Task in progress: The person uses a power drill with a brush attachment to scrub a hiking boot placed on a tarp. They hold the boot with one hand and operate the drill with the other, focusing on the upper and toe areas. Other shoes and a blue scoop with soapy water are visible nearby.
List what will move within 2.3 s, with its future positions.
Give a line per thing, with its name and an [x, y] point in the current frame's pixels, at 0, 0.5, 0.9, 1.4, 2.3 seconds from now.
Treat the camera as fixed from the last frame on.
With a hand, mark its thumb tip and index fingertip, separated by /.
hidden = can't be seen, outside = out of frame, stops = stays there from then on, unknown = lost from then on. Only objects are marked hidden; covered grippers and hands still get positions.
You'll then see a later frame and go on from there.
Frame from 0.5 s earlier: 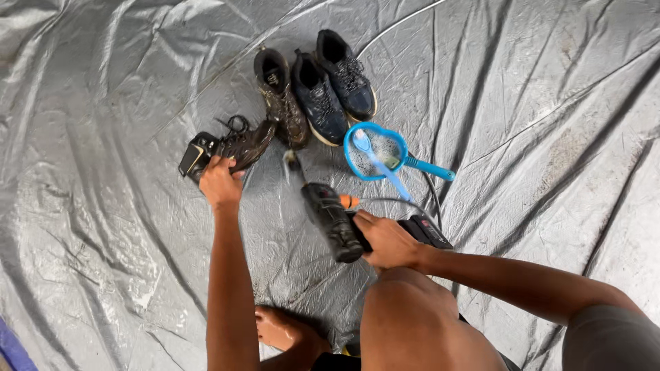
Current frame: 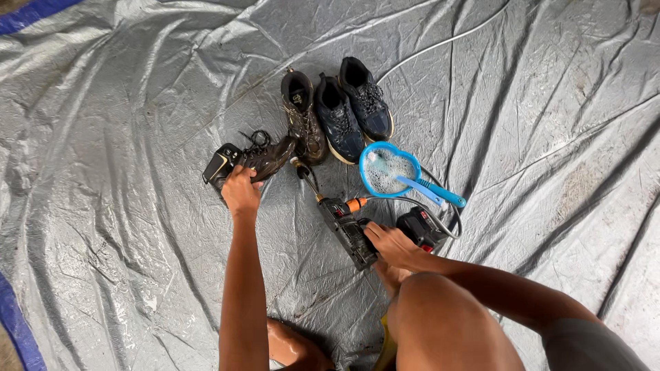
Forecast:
dark brown hiking boot: [247, 163] [249, 162] [252, 171] [257, 189] [258, 205]
light blue scrub brush: [408, 182] [408, 182] [408, 182] [395, 177] [403, 178]
left hand: [261, 183]/[254, 177] [262, 183]/[255, 176] [267, 186]/[263, 188] [282, 203]/[278, 190] [312, 222]/[308, 191]
right hand: [377, 245]/[365, 228] [379, 251]/[359, 233] [368, 185]/[364, 180] [396, 187]/[389, 174] [375, 183]/[386, 183]

